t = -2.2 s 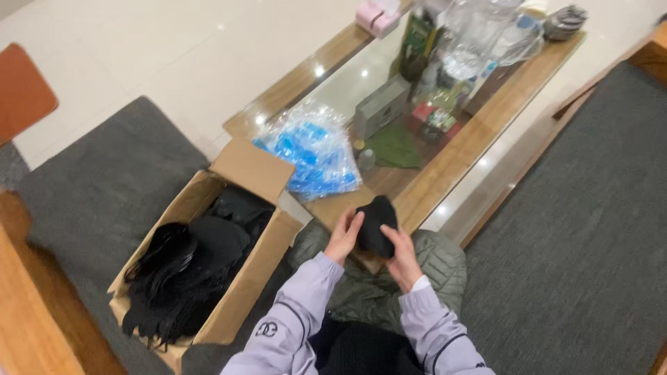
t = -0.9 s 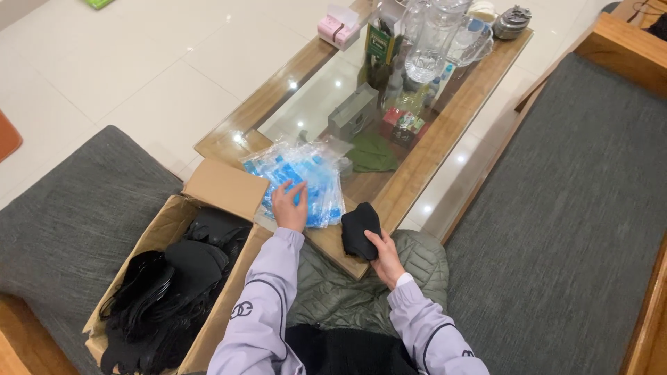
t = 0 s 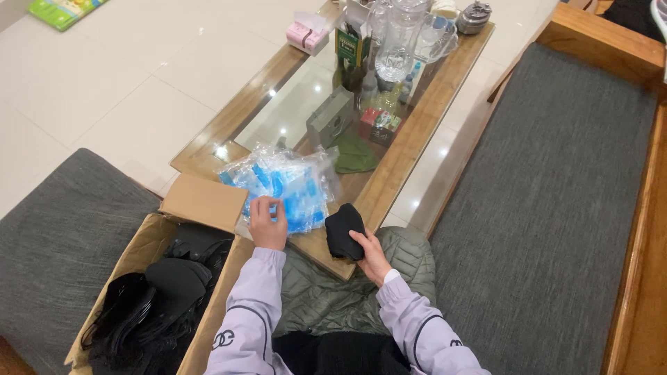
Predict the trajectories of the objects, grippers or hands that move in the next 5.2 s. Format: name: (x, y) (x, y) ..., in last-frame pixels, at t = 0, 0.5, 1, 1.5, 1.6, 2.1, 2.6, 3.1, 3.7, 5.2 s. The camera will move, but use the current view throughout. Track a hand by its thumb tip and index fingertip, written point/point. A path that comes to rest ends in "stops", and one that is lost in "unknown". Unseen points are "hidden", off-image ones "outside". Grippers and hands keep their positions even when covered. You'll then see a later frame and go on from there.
folded stack of black masks: (345, 232) (392, 223) (372, 225) (364, 231) (362, 233) (355, 238) (352, 233) (355, 231) (382, 214) (337, 244)
clear plastic bag with blue print: (297, 200) (314, 215) (322, 208) (320, 212) (319, 212) (319, 211) (327, 207) (338, 210) (372, 199) (335, 247)
clear plastic bag with blue print: hidden hidden hidden hidden hidden hidden hidden hidden (359, 182) (347, 197)
left hand: (280, 203)/(278, 203) (288, 234)/(288, 235) (351, 226)/(339, 217) (337, 224)/(334, 227) (335, 225)/(332, 226) (332, 229)/(332, 226) (341, 235)/(341, 233) (299, 223)/(302, 208) (319, 229)/(312, 210) (325, 243)/(331, 232)
right hand: (348, 230)/(349, 225) (397, 220)/(401, 218) (373, 223)/(379, 215) (363, 226)/(369, 221) (362, 229)/(368, 222) (354, 234)/(357, 224) (351, 222)/(351, 219) (354, 218)/(360, 217) (389, 204)/(392, 203) (363, 237)/(361, 218)

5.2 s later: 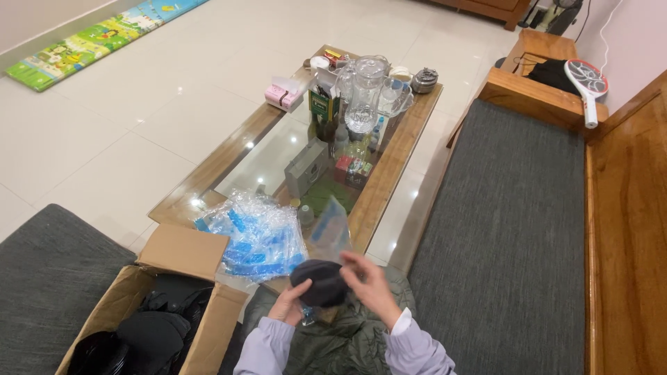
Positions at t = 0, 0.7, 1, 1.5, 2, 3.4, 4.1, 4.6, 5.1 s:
folded stack of black masks: (319, 283) (332, 276) (331, 280) (338, 269) (431, 267) (482, 359) stops
clear plastic bag with blue print: (318, 286) (325, 274) (326, 278) (335, 263) (437, 251) (484, 357) (452, 348) stops
clear plastic bag with blue print: (331, 231) (318, 225) (334, 221) (334, 221) (349, 207) (322, 252) (249, 248) (228, 257) hidden
left hand: (307, 284)/(313, 273) (308, 290)/(288, 242) (310, 287)/(312, 267) (309, 240)/(311, 223) (328, 229)/(319, 209) (299, 251)/(294, 230) (253, 247)/(219, 231) (290, 273)/(277, 240) (285, 272)/(260, 234)
right hand: (344, 274)/(342, 255) (333, 297)/(332, 256) (332, 296)/(329, 267) (334, 285)/(338, 258) (436, 263)/(457, 263) (501, 351)/(522, 348) (370, 313)/(366, 306) stops

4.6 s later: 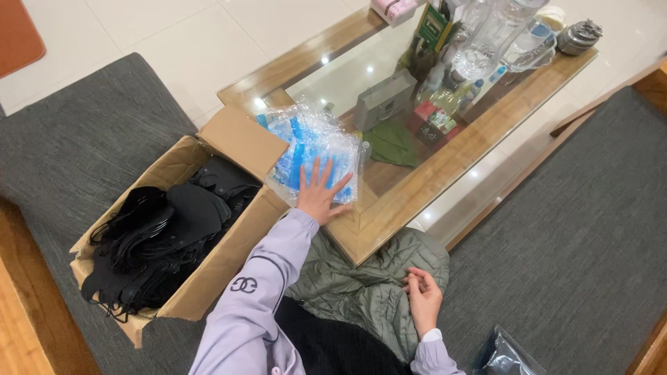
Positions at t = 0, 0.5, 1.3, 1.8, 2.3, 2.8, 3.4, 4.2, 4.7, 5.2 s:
stack of black masks with ear loops: (138, 221) (138, 221) (138, 221) (125, 204) (139, 205) (97, 184) (292, 183) (371, 216) (368, 223) (370, 224)
left hand: (352, 209)/(350, 172) (349, 206)/(341, 160) (154, 240)/(95, 191) (127, 221)/(108, 195) (131, 222)/(126, 210) (83, 205)/(74, 206) (276, 208)/(270, 178) (353, 227)/(362, 195) (353, 222)/(360, 208) (360, 224)/(374, 206)
right hand: (412, 277)/(409, 270) (413, 276)/(412, 268) (414, 276)/(413, 271) (410, 273)/(410, 268) (415, 269)/(415, 264) (414, 269)/(414, 265) (404, 243)/(378, 238) (375, 243)/(379, 221) (367, 239)/(376, 214) (359, 236)/(371, 212)

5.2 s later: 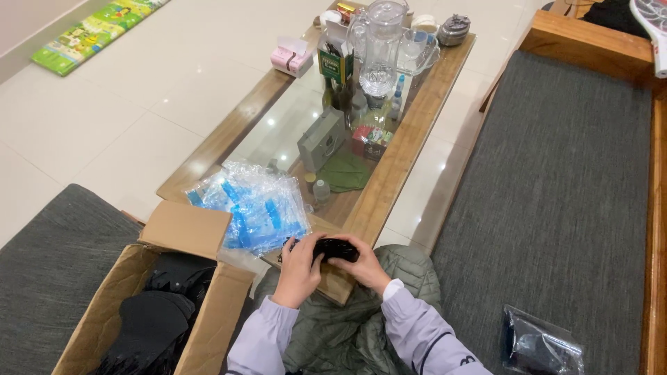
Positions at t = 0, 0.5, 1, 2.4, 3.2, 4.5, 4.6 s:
stack of black masks with ear loops: (331, 250) (333, 250) (333, 247) (332, 247) (334, 254) (340, 233) (321, 246)
left hand: (320, 254)/(326, 233) (320, 259)/(324, 228) (317, 255)/(317, 232) (318, 251)/(329, 230) (316, 259)/(327, 239) (327, 277)/(316, 259) (330, 280)/(333, 268)
right hand: (327, 265)/(329, 239) (337, 264)/(333, 238) (338, 263)/(334, 231) (339, 263)/(334, 234) (343, 267)/(333, 243) (354, 249)/(351, 228) (341, 262)/(337, 235)

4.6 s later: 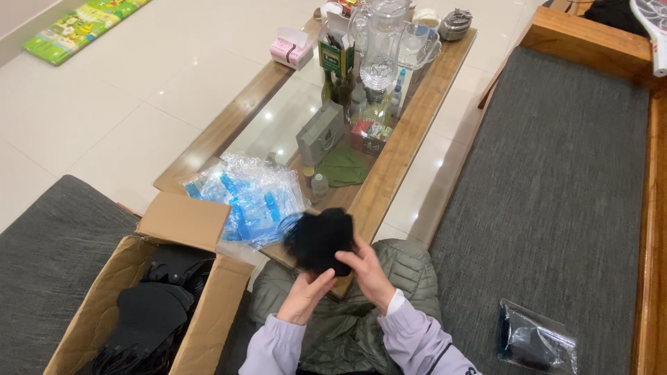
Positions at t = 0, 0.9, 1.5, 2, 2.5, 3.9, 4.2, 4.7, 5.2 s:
stack of black masks with ear loops: (320, 241) (300, 260) (293, 267) (286, 272) (287, 275) (284, 273) stops
single black face mask: hidden (307, 243) (330, 229) (328, 230) (317, 227) (325, 228) stops
left hand: (329, 275)/(332, 262) (313, 268)/(314, 259) (302, 273)/(305, 265) (296, 278)/(299, 267) (294, 281)/(298, 275) (293, 282)/(303, 273) (294, 283)/(302, 275) (294, 283)/(299, 272) (294, 282)/(300, 270)
right hand: (340, 257)/(336, 230) (326, 264)/(325, 247) (348, 237)/(349, 239) (344, 241)/(355, 216) (329, 241)/(322, 224) (310, 266)/(306, 246) (305, 274)/(302, 248) (307, 275)/(309, 247) (307, 280)/(307, 256)

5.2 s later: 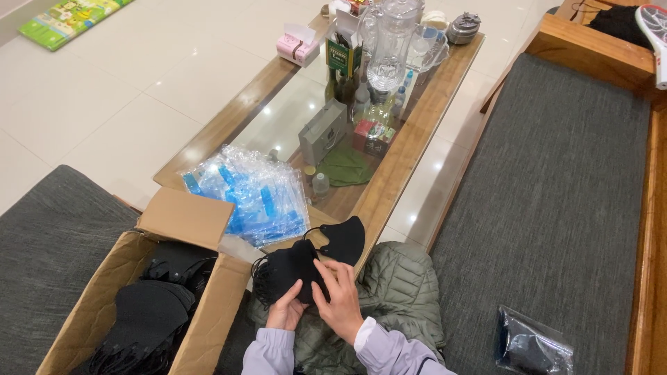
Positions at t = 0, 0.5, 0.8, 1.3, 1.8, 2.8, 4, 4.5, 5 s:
single black face mask: hidden (303, 265) (296, 267) (338, 233) (327, 237) (344, 238) stops
right hand: (315, 285)/(316, 261) (312, 288)/(313, 281) (318, 282)/(319, 274) (349, 253)/(348, 252) (343, 253)/(343, 251) (354, 254)/(365, 234) (316, 279)/(317, 253) (311, 287)/(310, 281) (333, 268)/(334, 262)

